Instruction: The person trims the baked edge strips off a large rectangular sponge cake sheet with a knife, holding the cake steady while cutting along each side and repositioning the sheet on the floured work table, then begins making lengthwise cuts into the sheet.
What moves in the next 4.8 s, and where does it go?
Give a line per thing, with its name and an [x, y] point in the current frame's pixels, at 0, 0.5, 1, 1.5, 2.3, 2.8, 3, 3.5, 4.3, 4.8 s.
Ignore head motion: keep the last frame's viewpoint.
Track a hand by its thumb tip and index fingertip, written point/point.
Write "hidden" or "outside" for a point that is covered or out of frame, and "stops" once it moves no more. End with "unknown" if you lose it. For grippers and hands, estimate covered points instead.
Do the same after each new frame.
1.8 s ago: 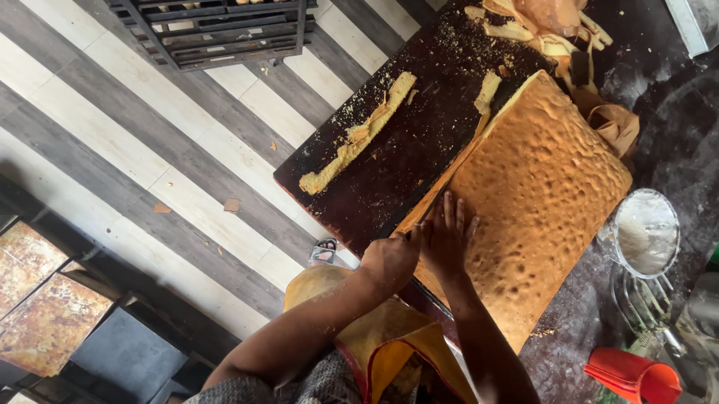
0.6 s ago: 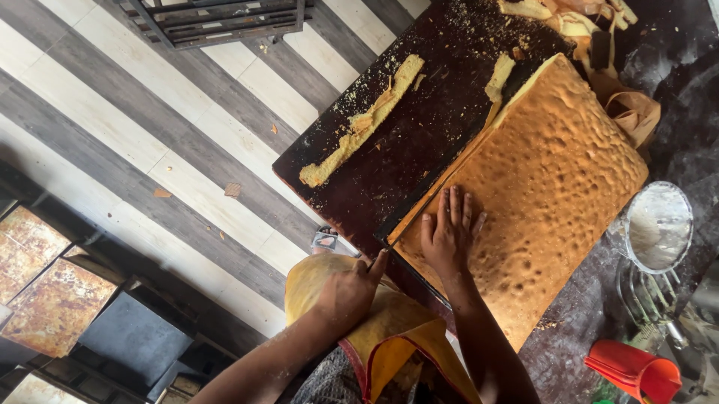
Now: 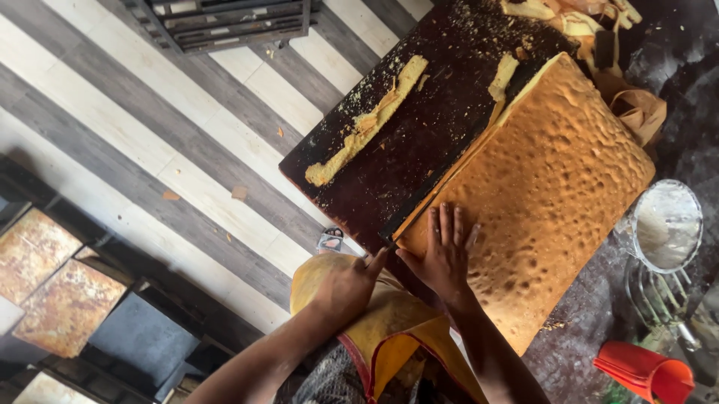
long knife with dark handle: [394, 242] [393, 237] [390, 235] [396, 223] [435, 197] [425, 197] [415, 206] [460, 173] [436, 203] [441, 198]
long wide cake edge strip: [469, 154] [469, 154] [469, 154] [466, 153] [484, 151] [484, 151] [469, 148] [460, 140] stops
left hand: [366, 281]/[383, 246] [363, 270]/[383, 237] [353, 275]/[375, 246] [366, 262]/[379, 233] [408, 236]/[418, 204] [395, 234]/[410, 203] [385, 243]/[398, 212] [434, 213]/[439, 180] [398, 240]/[418, 213] [401, 235]/[421, 211]
right hand: [398, 250]/[435, 208] [398, 245]/[435, 206] [398, 245]/[433, 207] [398, 247]/[432, 208] [395, 248]/[432, 212] [391, 251]/[429, 213] [390, 250]/[429, 215] [412, 229]/[441, 203] [443, 194]/[456, 175] [440, 193]/[453, 172]

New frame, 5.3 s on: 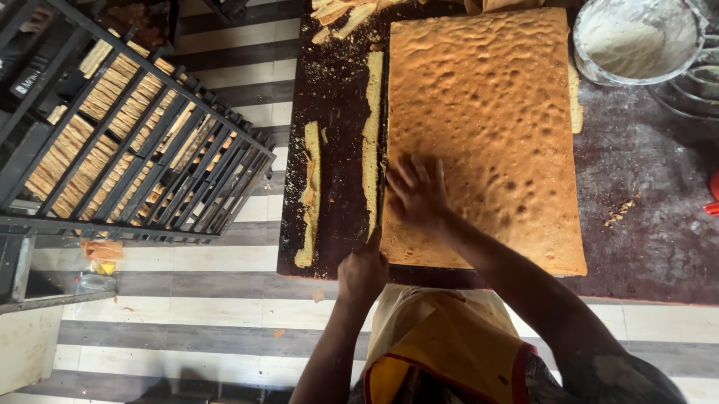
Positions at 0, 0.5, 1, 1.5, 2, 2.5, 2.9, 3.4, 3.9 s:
long knife with dark handle: [382, 202] [382, 206] [382, 217] [381, 232] [382, 236] [385, 240] [385, 248] [380, 240] [348, 240]
long wide cake edge strip: [371, 141] [371, 141] [371, 141] [371, 141] [371, 141] [371, 141] [371, 141] [371, 141] [343, 153]
left hand: [381, 253]/[377, 223] [380, 256]/[379, 228] [382, 267]/[380, 238] [376, 288]/[377, 254] [378, 290]/[379, 257] [384, 297]/[382, 265] [379, 301]/[380, 274] [377, 293]/[374, 268] [362, 283]/[349, 266]
right hand: [387, 196]/[385, 172] [390, 220]/[392, 189] [387, 237]/[392, 199] [388, 236]/[390, 200] [390, 238]/[386, 206] [390, 240]/[385, 211] [389, 240]/[383, 212] [388, 245]/[384, 212] [524, 241]/[537, 209]

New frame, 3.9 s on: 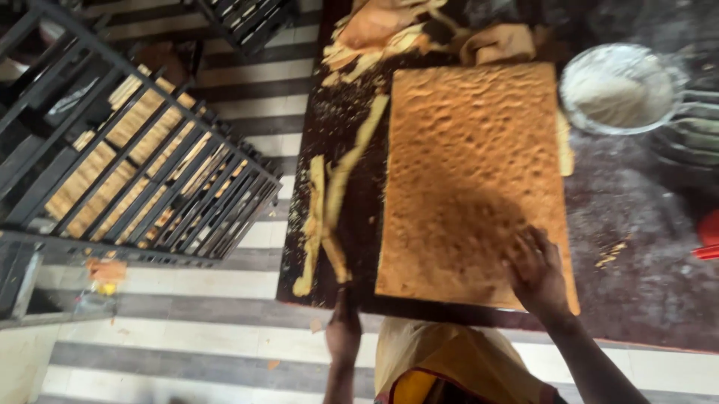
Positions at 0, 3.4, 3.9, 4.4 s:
large rectangular sponge cake sheet: [475, 185] [442, 144] [452, 168] [480, 204]
long knife with dark handle: [343, 264] hidden [311, 213] hidden
long wide cake edge strip: [340, 182] [337, 158] stops
right hand: [506, 265]/[515, 235] [513, 32]/[495, 50] [619, 112]/[596, 122] [660, 252]/[635, 247]

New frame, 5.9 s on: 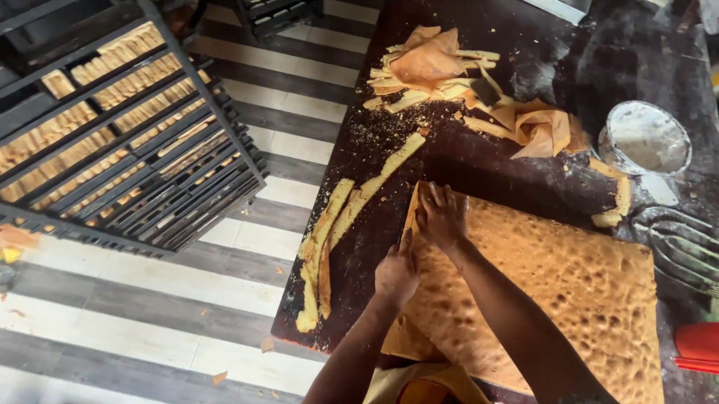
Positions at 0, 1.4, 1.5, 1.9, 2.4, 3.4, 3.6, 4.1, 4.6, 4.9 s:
long knife with dark handle: [409, 219] [402, 226] [404, 226] [408, 234] [401, 264] [397, 287] [394, 298] [387, 316] [383, 331] [386, 324]
left hand: [412, 254]/[405, 228] [401, 267]/[401, 239] [403, 269]/[403, 247] [402, 279]/[401, 252] [401, 295]/[397, 270] [391, 324]/[393, 296] [390, 335]/[392, 304] [382, 355]/[385, 320] [373, 373]/[376, 338] [375, 373]/[378, 336]
right hand: [418, 211]/[423, 185] [408, 226]/[417, 197] [408, 230]/[418, 198] [412, 225]/[421, 196] [408, 253]/[414, 227] [403, 299]/[409, 260] [396, 346]/[407, 290] [391, 340]/[401, 287] [389, 340]/[398, 286] [388, 344]/[394, 290]

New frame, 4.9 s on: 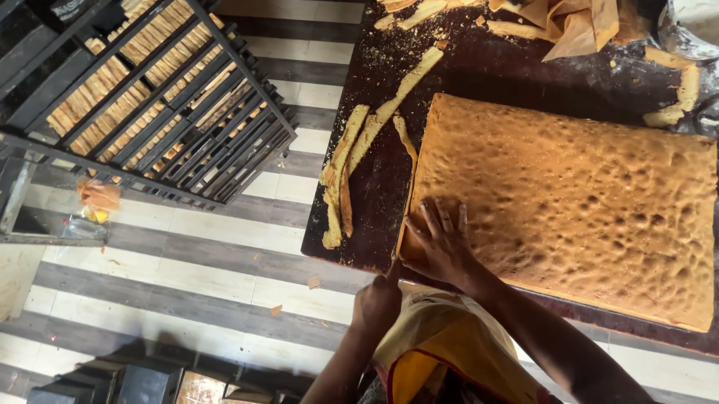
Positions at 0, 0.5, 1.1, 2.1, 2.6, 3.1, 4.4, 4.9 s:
long knife with dark handle: [401, 249] [395, 245] [395, 223] [410, 175] [406, 162] [399, 174] [403, 177] [399, 183]
thin cake edge strip: [411, 182] [411, 182] [395, 186] [375, 187] stops
left hand: [393, 293]/[394, 260] [389, 291]/[390, 263] [386, 287]/[385, 262] [406, 218]/[397, 190] [405, 204]/[401, 178] [388, 229]/[388, 218] [395, 236]/[394, 218] [394, 245]/[395, 226]
right hand: [403, 266]/[407, 216] [405, 264]/[405, 214] [406, 262]/[406, 215] [449, 250]/[450, 227] [423, 174]/[425, 146] [419, 176]/[422, 150] stops

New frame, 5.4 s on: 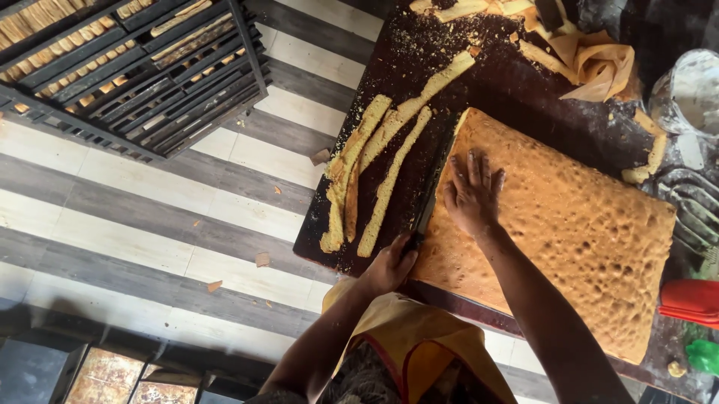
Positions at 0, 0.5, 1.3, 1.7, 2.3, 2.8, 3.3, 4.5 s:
long knife with dark handle: [434, 191] [430, 190] [451, 153] [455, 144] [453, 137] [450, 138] [454, 127] [442, 142]
left hand: [414, 253]/[415, 235] [410, 253]/[414, 233] [442, 196]/[439, 169] [442, 191]/[445, 162] [445, 178]/[442, 154] [437, 181]/[438, 163] [445, 167]/[445, 162] [431, 185]/[431, 169]
right hand: [443, 184]/[451, 157] [443, 183]/[451, 156] [451, 161]/[461, 136] [447, 161]/[463, 132] [456, 141]/[461, 119] [451, 141]/[456, 119] [436, 147]/[457, 114] [446, 140]/[452, 118]

